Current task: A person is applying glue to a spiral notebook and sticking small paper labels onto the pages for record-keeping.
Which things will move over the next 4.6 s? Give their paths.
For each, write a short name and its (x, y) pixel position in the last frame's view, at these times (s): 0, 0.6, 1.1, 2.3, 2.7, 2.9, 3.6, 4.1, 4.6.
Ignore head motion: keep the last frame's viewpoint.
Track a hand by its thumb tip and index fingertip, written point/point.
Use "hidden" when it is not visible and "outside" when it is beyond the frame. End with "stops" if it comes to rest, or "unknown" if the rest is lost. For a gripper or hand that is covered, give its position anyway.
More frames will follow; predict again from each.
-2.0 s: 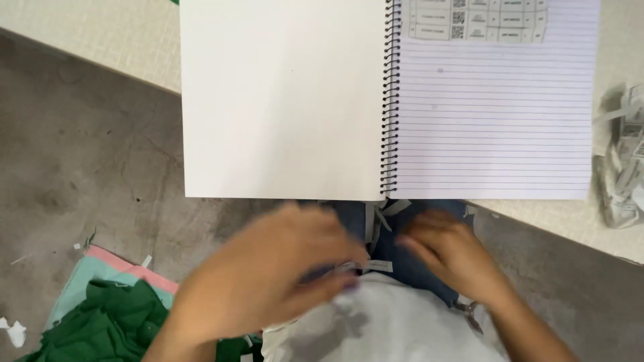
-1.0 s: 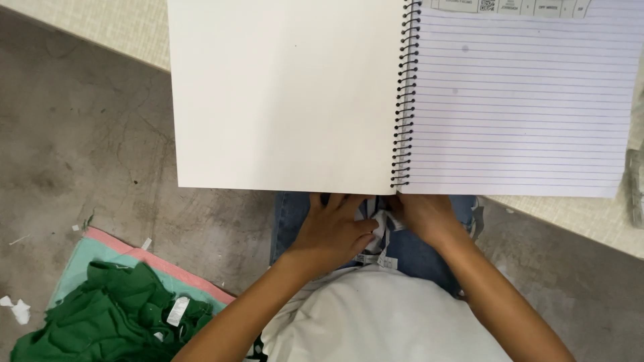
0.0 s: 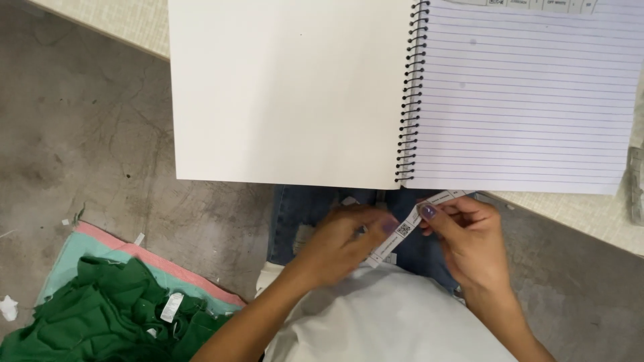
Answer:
paper label strip with QR code: (408, 227) (420, 221) (428, 228) hidden hidden hidden hidden hidden hidden
paper label strip with QR code: hidden hidden hidden hidden (420, 235) (419, 244) (408, 237) (376, 247) (376, 247)
left hand: (393, 224)/(393, 223) (372, 242)/(383, 245) (361, 235)/(367, 239) (370, 192)/(385, 181) (396, 240)/(411, 214) (397, 253)/(405, 224) (363, 247)/(361, 212) (332, 265)/(351, 236) (324, 260)/(330, 232)
right hand: (424, 208)/(427, 202) (443, 213)/(443, 208) (469, 222)/(467, 215) (388, 216)/(381, 210) (427, 240)/(430, 236) (434, 240)/(437, 243) (459, 231)/(460, 238) (403, 236)/(391, 220) (416, 224)/(410, 224)

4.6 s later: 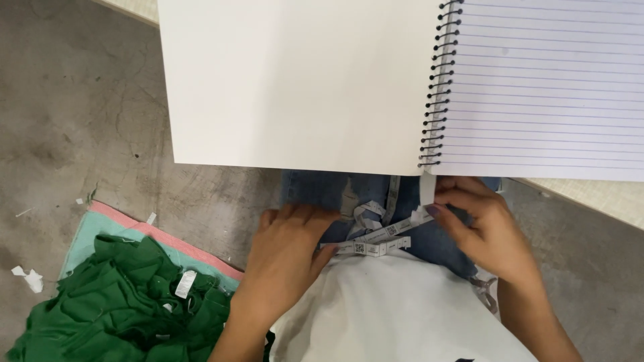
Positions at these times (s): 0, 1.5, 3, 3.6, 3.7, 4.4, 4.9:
paper label strip with QR code: hidden (457, 221) (455, 256) (487, 225) (510, 209) outside outside
left hand: (333, 245)/(340, 216) (341, 192)/(344, 188) (461, 265)/(460, 234) (442, 240)/(471, 218) (449, 216)/(490, 197) outside outside
right hand: (432, 209)/(426, 209) (423, 224)/(442, 214) (473, 247)/(467, 243) (546, 262)/(544, 240) (575, 230)/(571, 215) outside outside

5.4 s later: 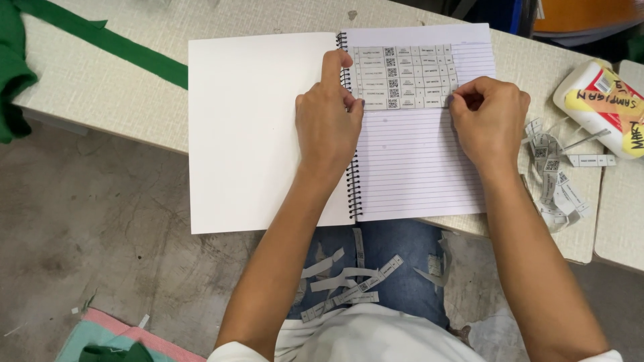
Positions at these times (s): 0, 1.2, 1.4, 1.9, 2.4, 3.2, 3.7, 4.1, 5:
left hand: (354, 106)/(350, 70) (358, 106)/(327, 56) (359, 105)/(327, 56) (359, 88)/(310, 48) (307, 300)/(313, 303) (325, 283)/(323, 262) (313, 283)/(308, 277) (312, 309)/(306, 306) (372, 299)/(369, 270)
right hand: (456, 96)/(451, 102) (434, 101)/(409, 94) (411, 114)/(393, 103) (488, 101)/(476, 91) (392, 249)/(388, 243) (376, 276)/(369, 274) (403, 257)/(388, 256) (381, 329)/(372, 318) (397, 290)/(387, 290)

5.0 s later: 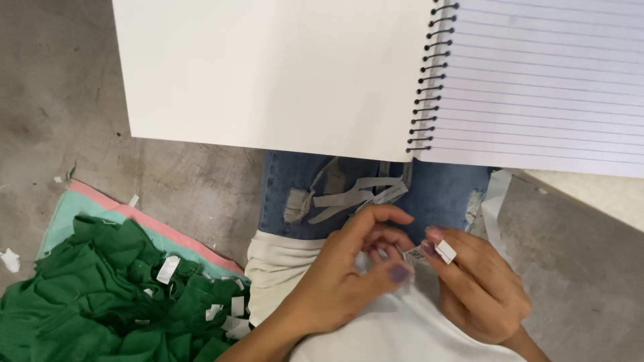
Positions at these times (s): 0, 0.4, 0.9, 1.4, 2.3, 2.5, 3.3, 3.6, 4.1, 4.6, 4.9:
paper label strip with QR code: (425, 252) (453, 250) (466, 239) (448, 269) (466, 187) (454, 227) outside outside outside outside outside
left hand: (413, 270)/(409, 221) (414, 268)/(426, 256) (398, 269)/(421, 254) (474, 277)/(464, 233) (370, 177)/(405, 173) (358, 207)/(405, 229) (296, 18)/outside (471, 27)/outside (454, 30)/outside (455, 21)/outside (461, 19)/outside
right hand: (442, 253)/(429, 250) (464, 238)/(490, 232) (478, 229)/(534, 188) (461, 264)/(545, 158) outside outside unknown

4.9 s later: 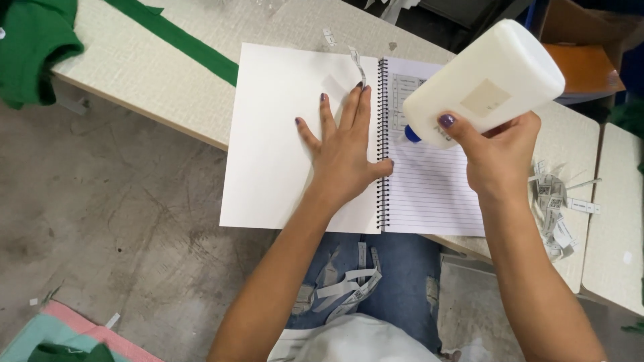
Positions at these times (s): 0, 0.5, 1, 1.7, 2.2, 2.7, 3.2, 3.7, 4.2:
white glue bottle with blue cap: (481, 86) (477, 94) (502, 117) (530, 104) (567, 126) (584, 119) (550, 120) (469, 107) (511, 113)
right hand: (443, 114)/(467, 89) (440, 122)/(465, 97) (461, 139)/(505, 115) (488, 127)/(519, 102) (522, 142)/(577, 125) (549, 126)/(603, 113) (509, 126)/(534, 112) (429, 121)/(448, 108) (472, 123)/(495, 112)

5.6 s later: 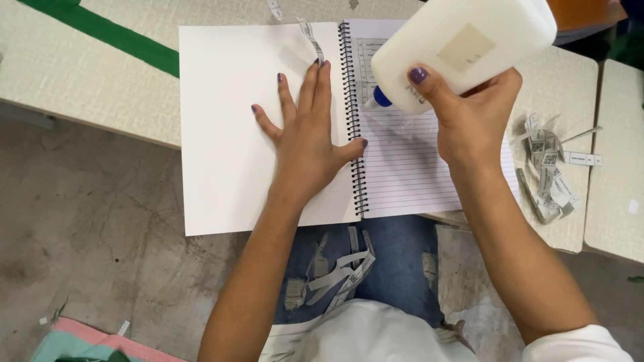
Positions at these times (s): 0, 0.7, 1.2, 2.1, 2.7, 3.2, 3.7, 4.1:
white glue bottle with blue cap: (461, 47) (457, 54) (513, 57) (643, 50) outside outside stops
paper label strip with QR code: (302, 25) (301, 31) (306, 30) (303, 35) (382, 90) (397, 129) (468, 112) (445, 97)
left hand: (365, 143)/(324, 66) (365, 144)/(325, 66) (366, 145)/(329, 67) (369, 143)/(328, 66) (352, 144)/(381, 125) (400, 148)/(408, 108) (435, 106)/(449, 28) (390, 94)/(384, 69)
right hand: (416, 68)/(440, 46) (412, 74)/(435, 47) (461, 75)/(489, 48) outside (632, 69)/(618, 68) outside/(620, 66) (516, 118)/(504, 106) (501, 92)/(495, 96)

